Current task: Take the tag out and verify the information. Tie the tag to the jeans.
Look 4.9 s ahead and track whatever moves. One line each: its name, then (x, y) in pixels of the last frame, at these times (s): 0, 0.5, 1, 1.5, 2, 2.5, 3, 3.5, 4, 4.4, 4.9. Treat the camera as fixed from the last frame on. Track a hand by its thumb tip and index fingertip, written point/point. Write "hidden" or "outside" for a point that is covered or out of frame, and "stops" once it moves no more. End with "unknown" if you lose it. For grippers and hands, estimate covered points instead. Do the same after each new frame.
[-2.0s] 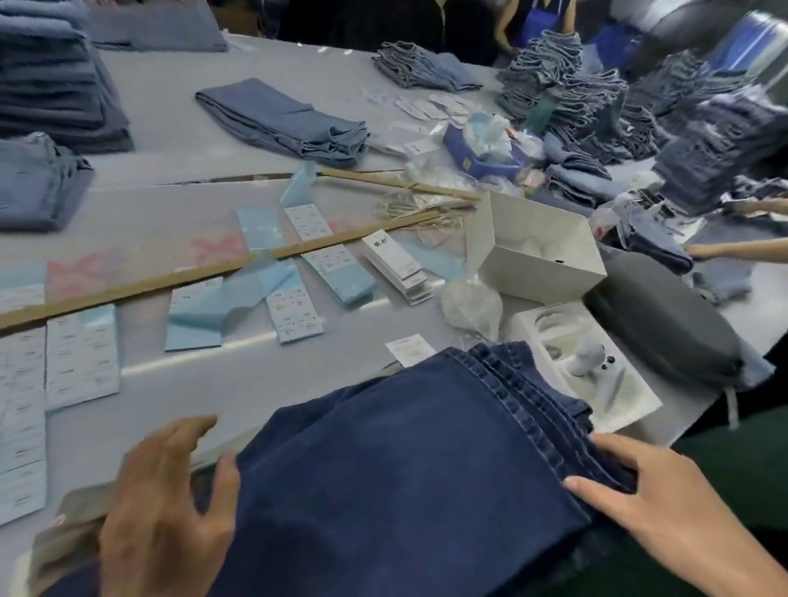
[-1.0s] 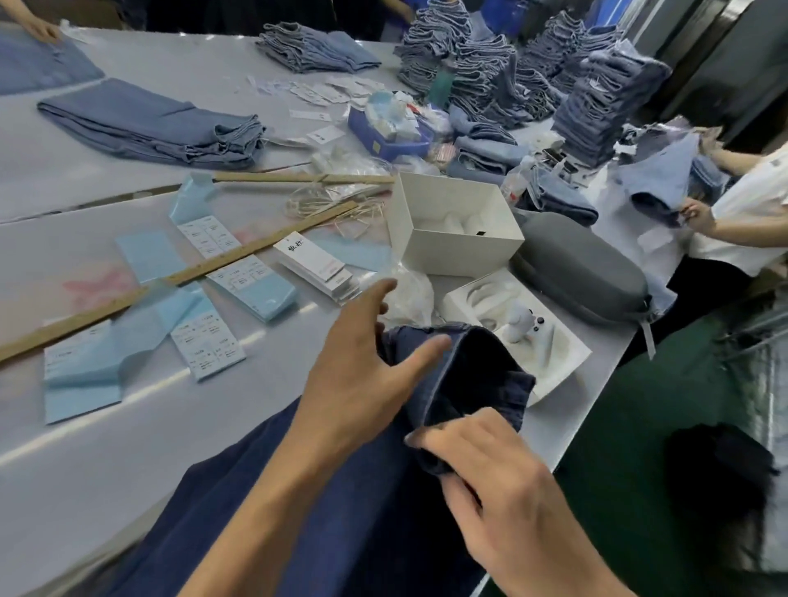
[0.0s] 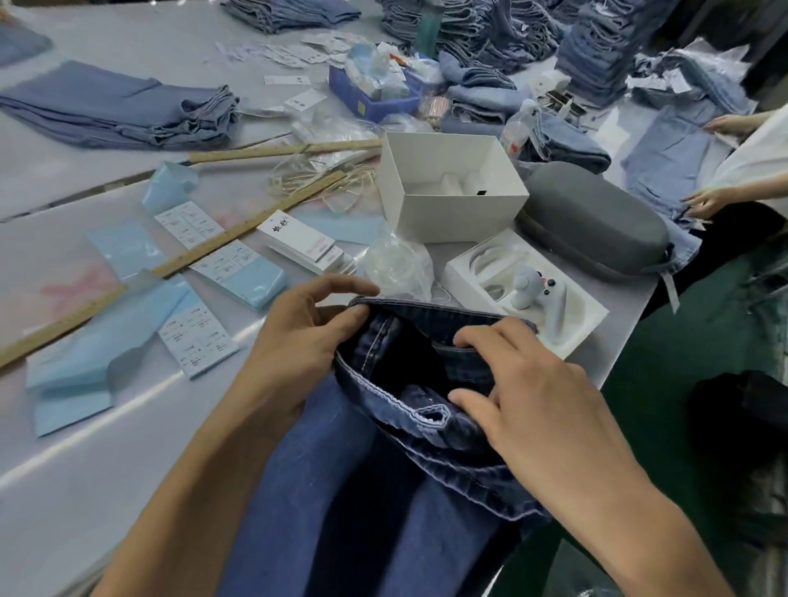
dark blue jeans: (376, 474) (365, 496) (361, 506) (362, 516) (355, 529) (352, 527) (348, 527) (346, 532) (357, 497) (371, 492) (367, 484)
left hand: (362, 309)/(378, 295) (351, 300)/(393, 263) (420, 316)/(422, 313) (432, 403)/(445, 349) (447, 371)/(453, 354) (413, 381)/(430, 385) (431, 387)/(429, 390) (420, 394)/(420, 396) (216, 371)/(214, 354) (326, 404)/(311, 370) (305, 440)/(309, 418)
right hand: (440, 388)/(446, 335) (461, 461)/(463, 465) (460, 447)/(462, 439) (443, 444)/(433, 430) (462, 457)/(463, 451) (454, 441)/(426, 405) (435, 429)/(424, 387) (445, 408)/(436, 414) (600, 328)/(596, 300) (444, 395)/(439, 348) (461, 367)/(483, 335)

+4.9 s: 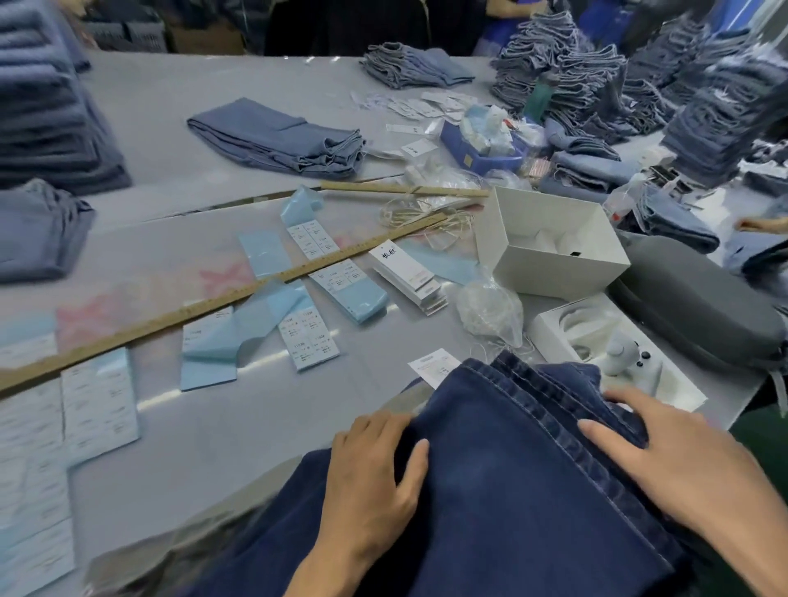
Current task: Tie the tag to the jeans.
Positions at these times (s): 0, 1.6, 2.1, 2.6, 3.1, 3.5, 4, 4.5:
dark blue jeans: (474, 499) (433, 458) hidden hidden hidden hidden hidden hidden
left hand: (425, 444)/(423, 427) (402, 507)/(408, 492) (364, 330)/(370, 321) (348, 307)/(347, 292) (281, 348)/(279, 330) (224, 369)/(225, 347) (177, 432)/(178, 407) (239, 374)/(239, 370)
right hand: (581, 413)/(595, 389) (476, 423)/(469, 404) (369, 277)/(363, 270) (362, 295)/(364, 276) (328, 313)/(318, 307) (305, 332)/(292, 328) (314, 323)/(303, 307) (344, 308)/(333, 295)

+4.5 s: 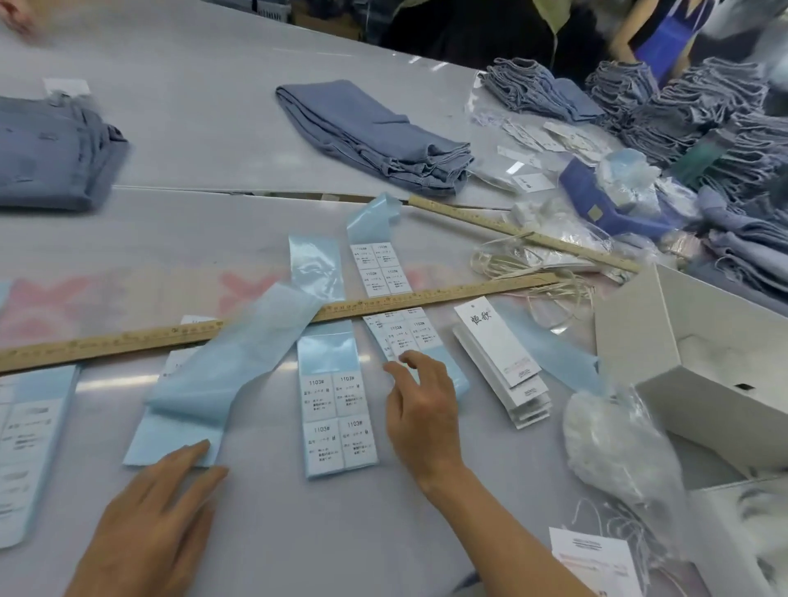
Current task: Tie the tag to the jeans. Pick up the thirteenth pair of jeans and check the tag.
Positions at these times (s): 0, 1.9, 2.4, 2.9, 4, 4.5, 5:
blue sticker backing strip: (203, 388) (224, 401) (250, 442) (177, 506) (163, 555) (158, 567) (164, 548)
white size sticker: hidden hidden (231, 408) (231, 408) (231, 408) (224, 418) (245, 383)
left hand: (212, 484)/(220, 459) (173, 419)/(184, 406) (171, 411)/(185, 401) (150, 458)/(182, 410) (202, 474)/(193, 425) stops
right hand: (404, 390)/(394, 365) (244, 405)/(292, 365) unknown

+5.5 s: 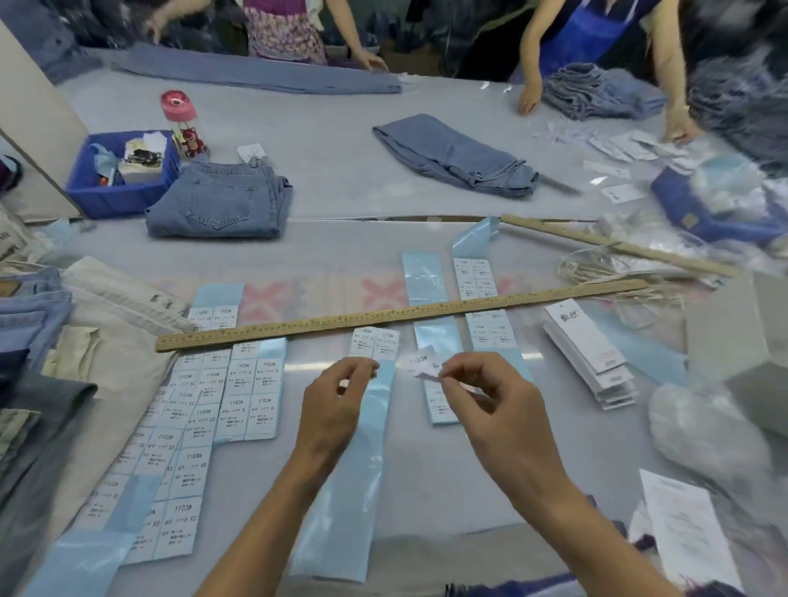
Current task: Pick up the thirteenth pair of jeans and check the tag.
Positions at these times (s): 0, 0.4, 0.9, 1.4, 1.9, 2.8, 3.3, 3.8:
white size sticker: (421, 364) (506, 471) (590, 514) (676, 511) (674, 509) (725, 512) (640, 522) (599, 537)
white branded hang tag: (585, 335) (585, 335) (585, 335) (585, 335) (586, 334) (686, 520) (621, 563) (599, 520)
left hand: (368, 362)/(384, 371) (510, 463)/(511, 478) (511, 398)/(533, 407) (628, 362)/(614, 340) (609, 350)/(603, 349) outside/(691, 593) (585, 484)/(586, 493) (593, 497)/(605, 496)
right hand: (443, 381)/(439, 378) (569, 511)/(571, 472) (626, 542)/(648, 560) (680, 532)/(693, 541) (679, 529)/(694, 541) (761, 558)/(740, 531) (680, 543)/(670, 547) (617, 542)/(636, 568)

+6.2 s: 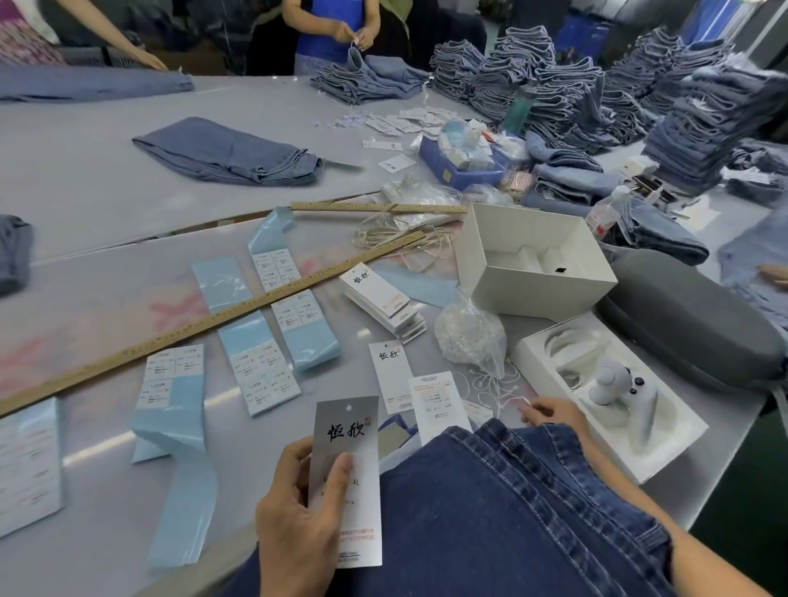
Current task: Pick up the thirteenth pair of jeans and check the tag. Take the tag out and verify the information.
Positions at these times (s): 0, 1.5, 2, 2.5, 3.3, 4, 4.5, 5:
white size sticker: (351, 499) (341, 552) (336, 552) (316, 567) outside hidden hidden hidden
white branded hang tag: (347, 482) (344, 543) (337, 541) (317, 555) outside outside outside hidden
white tag string: (515, 401) (346, 557) (318, 533) (268, 567) outside outside (227, 482) hidden
left hand: (352, 467)/(336, 448) (347, 494)/(344, 487) (339, 499)/(336, 479) (299, 491)/(307, 493) (261, 532)/(284, 499) (229, 544)/(234, 535) (245, 457)/(226, 416) (434, 449)/(441, 437)
right hand: (521, 407)/(522, 417) outside (323, 549)/(292, 544) (281, 547)/(266, 531) (304, 500)/(295, 501) (232, 567)/(229, 536) (234, 503)/(229, 458) unknown

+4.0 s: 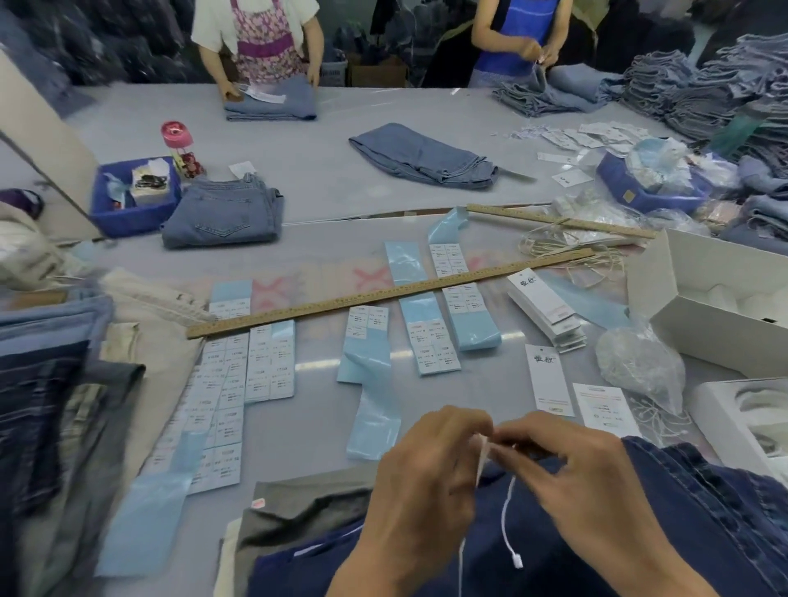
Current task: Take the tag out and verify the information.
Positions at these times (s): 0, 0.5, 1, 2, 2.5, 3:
dark blue jeans: (542, 535) (542, 535) (644, 563) (564, 553) (572, 562) (598, 574)
white branded hang tag: (480, 474) (524, 510) hidden hidden hidden hidden
white tag string: (505, 511) (564, 377) hidden hidden hidden hidden
left hand: (481, 440)/(494, 432) (568, 368)/(590, 332) (631, 440)/(638, 433) outside outside outside
right hand: (489, 454)/(484, 434) (570, 390)/(557, 365) unknown

